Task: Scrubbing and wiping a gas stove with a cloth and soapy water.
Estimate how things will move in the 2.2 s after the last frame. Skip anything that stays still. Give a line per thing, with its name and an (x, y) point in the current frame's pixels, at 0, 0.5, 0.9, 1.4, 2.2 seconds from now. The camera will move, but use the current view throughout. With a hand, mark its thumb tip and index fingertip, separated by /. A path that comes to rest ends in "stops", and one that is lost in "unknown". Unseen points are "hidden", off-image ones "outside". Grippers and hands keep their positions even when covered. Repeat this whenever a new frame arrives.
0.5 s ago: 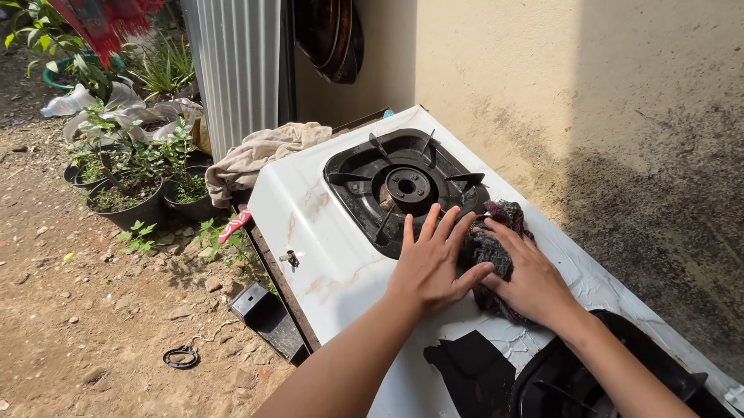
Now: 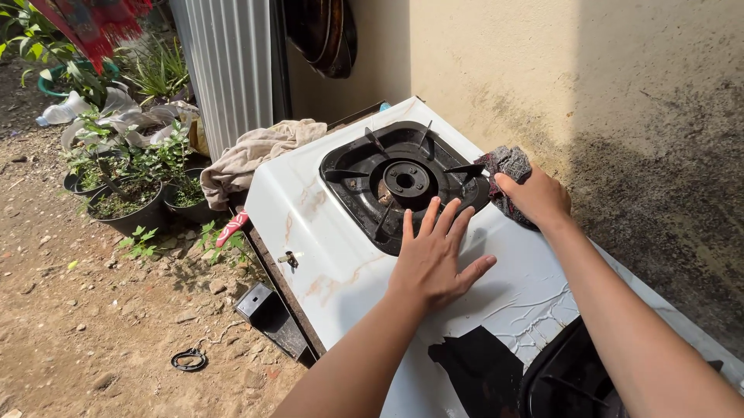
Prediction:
dark wet cleaning cloth: (509, 180) (492, 275) (533, 240) (548, 223) (549, 201)
left hand: (495, 258)/(466, 206) (486, 254)/(468, 206) (490, 255)/(469, 207) (483, 246)/(497, 216) (595, 248)/(568, 194)
right hand: (496, 180)/(518, 173) (469, 316)/(487, 253) (504, 249)/(543, 212) (537, 215)/(573, 199) (542, 200)/(534, 209)

